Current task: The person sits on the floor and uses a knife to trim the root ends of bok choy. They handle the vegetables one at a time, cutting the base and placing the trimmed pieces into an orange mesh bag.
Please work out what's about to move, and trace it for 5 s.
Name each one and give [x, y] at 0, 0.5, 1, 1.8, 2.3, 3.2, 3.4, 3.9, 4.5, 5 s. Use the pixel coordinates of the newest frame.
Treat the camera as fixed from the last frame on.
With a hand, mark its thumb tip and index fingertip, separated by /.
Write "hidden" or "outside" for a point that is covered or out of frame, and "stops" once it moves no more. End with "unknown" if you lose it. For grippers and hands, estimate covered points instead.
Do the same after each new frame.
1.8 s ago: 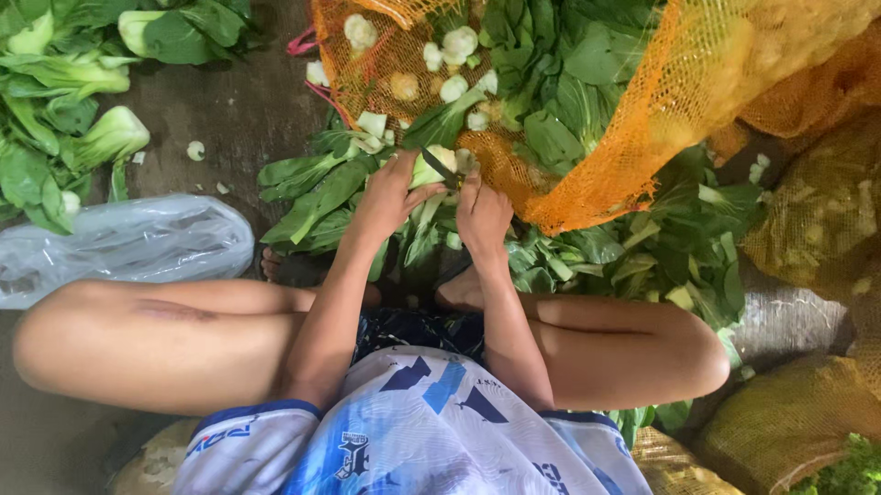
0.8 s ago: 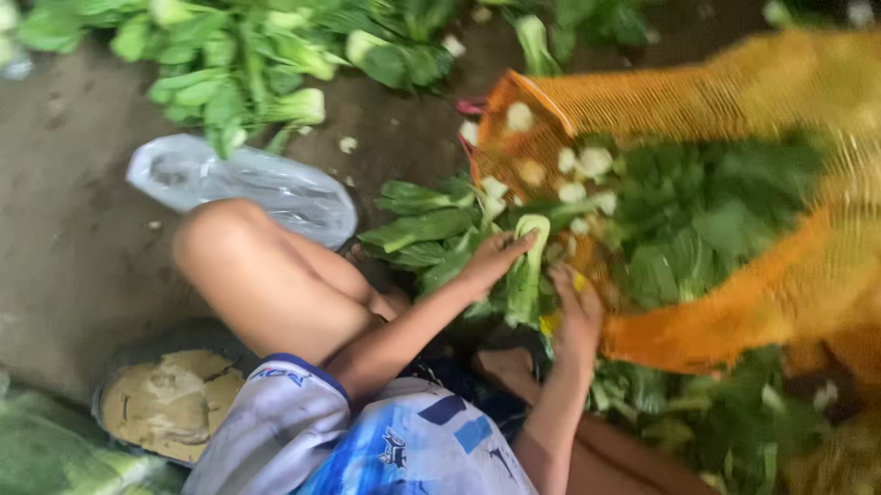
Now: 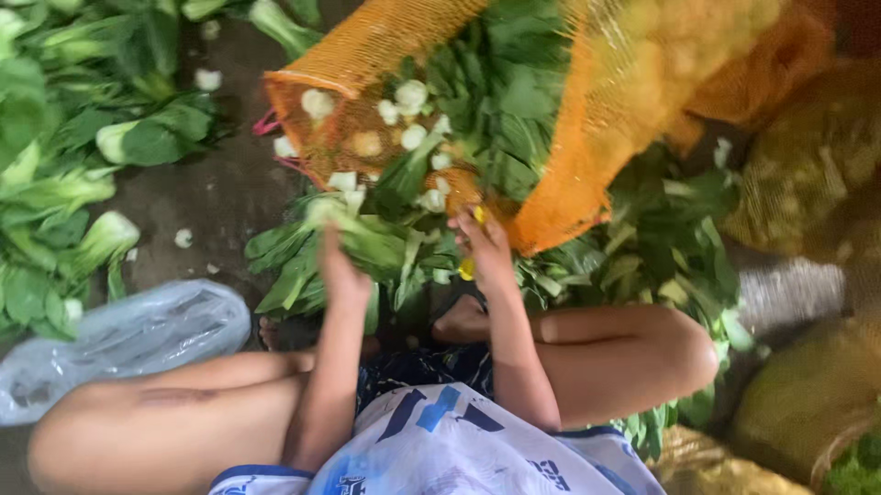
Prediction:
yellow-handled knife: [476, 220] [415, 243] [422, 237] [433, 229] [423, 213] [401, 220] [401, 224] [443, 198] [490, 169] [469, 219]
small bok choy: [355, 234] [787, 285] [802, 281] [802, 281] [802, 281] [802, 281] [802, 281] [802, 281] [802, 281] hidden
medium bok choy: hidden hidden hidden [374, 168] [327, 199] [360, 216] [367, 219] [376, 230] [450, 232] [427, 215]
large bok choy: hidden hidden hidden [348, 129] [282, 171] [282, 171] [282, 171] [282, 171] [290, 161] [283, 134]
left hand: [329, 224]/[337, 215] [534, 242]/[520, 183] [507, 35]/[431, 28] [316, 140]/[315, 134] [351, 200]/[312, 167] [393, 239]/[365, 194] [395, 242]/[363, 197] [399, 245]/[377, 214] [358, 173]/[320, 149] [321, 128]/[262, 109]
right hand: [465, 219]/[462, 212] [400, 232]/[397, 229] [407, 226]/[400, 223] [416, 225]/[414, 219] [411, 217]/[405, 212] [410, 200]/[423, 219] [409, 205]/[422, 222] [450, 189]/[457, 212] [463, 229]/[470, 179] [442, 202]/[453, 174]

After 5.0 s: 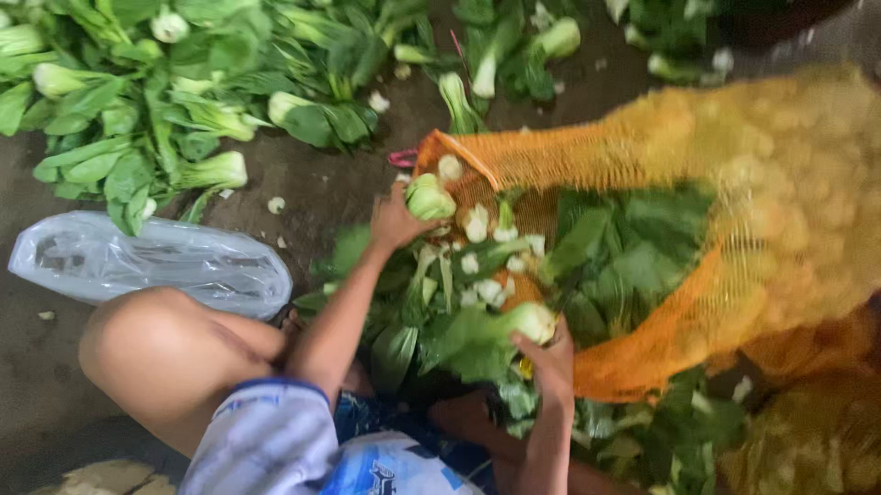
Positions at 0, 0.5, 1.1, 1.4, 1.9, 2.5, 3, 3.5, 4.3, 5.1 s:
yellow-handled knife: [529, 360] [538, 36] [400, 286] [442, 300] [467, 300] [489, 268] [488, 270] [528, 252] [748, 351] [714, 401]
medium bok choy: [493, 334] outside hidden hidden hidden hidden hidden hidden hidden hidden
large bok choy: [420, 206] [308, 201] [330, 259] [384, 274] [404, 297] [423, 294] [434, 298] [467, 318] hidden hidden
left hand: [449, 217]/[410, 175] [318, 210]/[304, 163] [378, 310]/[336, 210] [424, 315]/[397, 235] [432, 332]/[410, 253] [441, 331]/[418, 232] [431, 294]/[429, 250] [455, 281]/[459, 249] unknown
right hand: [514, 334]/[532, 313] outside/[542, 8] [395, 302]/[439, 281] [436, 316]/[485, 295] [454, 313]/[501, 302] [453, 324]/[468, 262] [448, 331]/[473, 261] [494, 301]/[503, 250] [709, 354]/[696, 343] [687, 407]/[673, 398]

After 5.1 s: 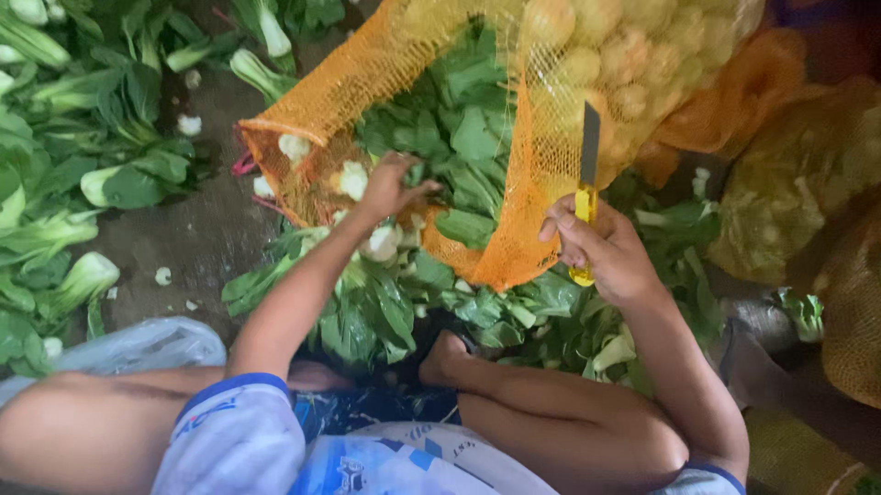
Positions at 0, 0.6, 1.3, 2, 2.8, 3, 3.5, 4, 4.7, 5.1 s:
yellow-handled knife: [585, 195] [563, 208] [433, 204] [356, 143] [199, 296] [214, 286] [272, 226] [279, 223] [302, 192] [319, 187]
large bok choy: hidden [413, 173] [281, 245] [271, 219] [159, 288] [167, 286] [195, 289] [233, 272] [296, 247] [312, 247]
large bok choy: hidden [411, 143] [234, 216] stops
left hand: [443, 185]/[428, 150] [400, 137]/[388, 133] [229, 233]/[195, 232] [294, 224]/[258, 180] [234, 293]/[156, 262] [236, 292]/[155, 262] [256, 291]/[183, 254] [282, 286]/[223, 242] [267, 220]/[297, 201] [229, 199]/[234, 192]
right hand: [562, 217]/[552, 215] [545, 222]/[532, 229] [432, 231]/[428, 232] [355, 168]/[364, 174] [194, 313]/[233, 266] [212, 304]/[254, 261] [261, 230]/[313, 213] [269, 237]/[317, 208] [301, 263]/[299, 200] [319, 244]/[311, 199]

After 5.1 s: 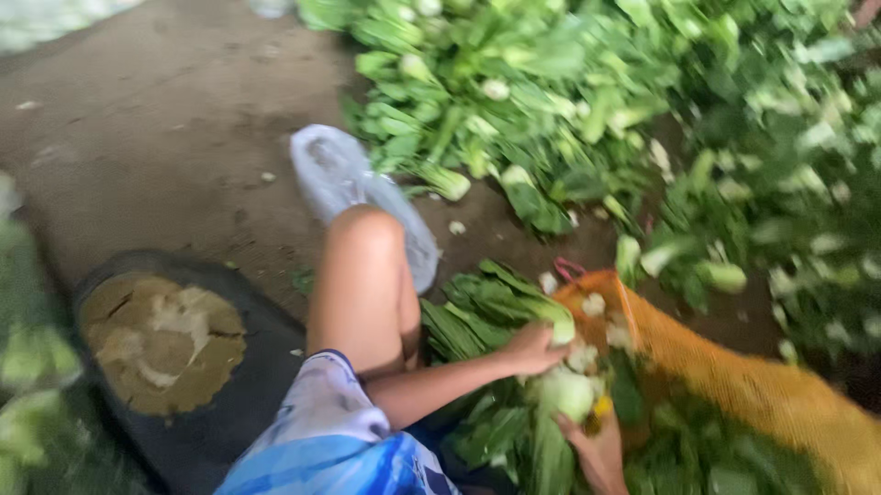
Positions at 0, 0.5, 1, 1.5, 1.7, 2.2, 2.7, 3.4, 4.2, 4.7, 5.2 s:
yellow-handled knife: [603, 403] [627, 398] [654, 478] outside [645, 478] [614, 448] [632, 444] [635, 452] [652, 459] outside outside
large bok choy: [530, 305] [530, 305] [530, 305] [584, 352] [602, 380] [595, 401] [596, 409] [595, 434] [610, 450] hidden hidden
left hand: [581, 347]/[566, 331] [567, 378]/[560, 375] [656, 337]/[647, 263] [585, 380]/[590, 324] [599, 425]/[609, 344] [586, 451]/[605, 377] [582, 454]/[607, 394] [597, 414]/[610, 395] [557, 414]/[576, 364] [551, 423]/[554, 440] [695, 483]/[712, 418]
right hand: [557, 415]/[580, 389] [609, 400]/[599, 411] [636, 483]/[627, 476] outside [634, 487]/outside [605, 449]/[649, 476] [649, 447]/[671, 470] [570, 461]/[623, 444] [593, 474]/[640, 459] outside outside

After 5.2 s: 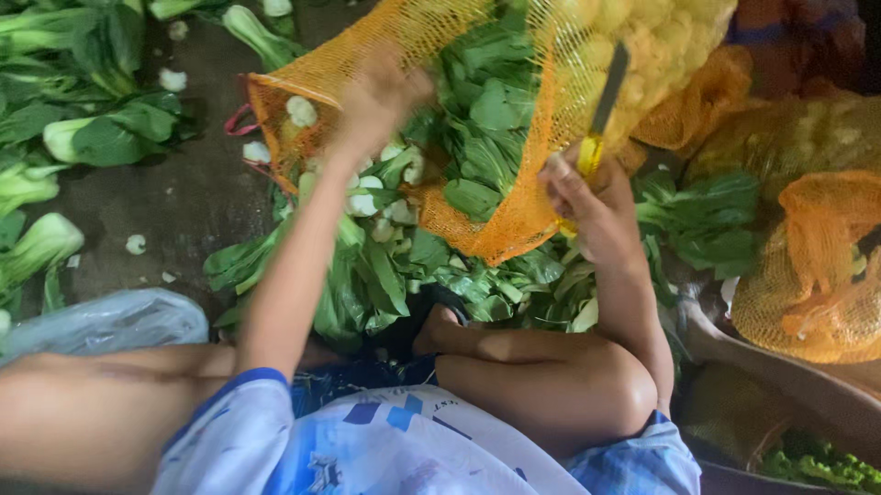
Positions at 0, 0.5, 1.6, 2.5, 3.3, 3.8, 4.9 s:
yellow-handled knife: [593, 144] [586, 169] [544, 169] [420, 175] [338, 211] [400, 100] [348, 51]
plump bok choy: hidden hidden [395, 177] [356, 205] [310, 195] [312, 180] [354, 155]
pale green bok choy: hidden hidden [400, 218] [383, 240] [383, 240] [383, 240] hidden
left hand: [432, 104]/[386, 37] [487, 180]/[453, 158] [338, 202]/[344, 187] [380, 230]/[351, 190] [353, 220]/[300, 172] [361, 218]/[308, 155] [222, 119]/[208, 109]
right hand: [560, 162]/[563, 165] [561, 186]/[561, 186] [523, 189]/[526, 189] [421, 205]/[442, 193] [333, 225]/[376, 191] [396, 82]/[431, 120] [353, 126]/[340, 76]

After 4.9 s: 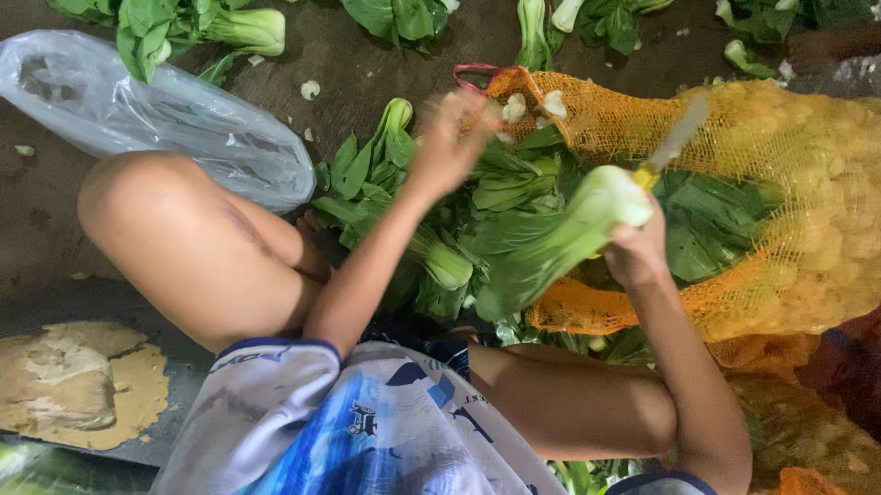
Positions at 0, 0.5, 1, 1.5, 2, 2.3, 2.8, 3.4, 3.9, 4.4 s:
yellow-handled knife: [647, 175] [685, 186] [602, 193] [641, 182] [635, 176] [606, 239] [568, 277] [593, 247] [717, 255] [579, 270]
plump bok choy: [571, 234] [603, 240] hidden hidden hidden hidden hidden hidden hidden hidden
slender bok choy: hidden hidden hidden hidden [442, 99] [526, 200] [533, 245] [553, 251] [632, 301] [570, 291]
small slender bok choy: [383, 138] [383, 138] [383, 138] [383, 138] [383, 138] [383, 138] [383, 138] [383, 138] [417, 173] [510, 235]
left hand: [494, 120]/[479, 96] [454, 124]/[400, 87] [524, 237]/[525, 249] [487, 6]/outside [476, 109]/[444, 59] [547, 231]/[536, 173] [543, 277]/[531, 227] [553, 269]/[552, 212] [451, 168]/[416, 121] [526, 249]/[520, 199]
right hand: [609, 228]/[606, 171] [641, 244]/[647, 181] [581, 206]/[580, 201] [625, 196]/[618, 194] [623, 185]/[614, 192] [610, 249]/[618, 259] [564, 281]/[594, 281] [576, 276]/[575, 245] [669, 287]/[671, 243] [552, 298]/[586, 269]

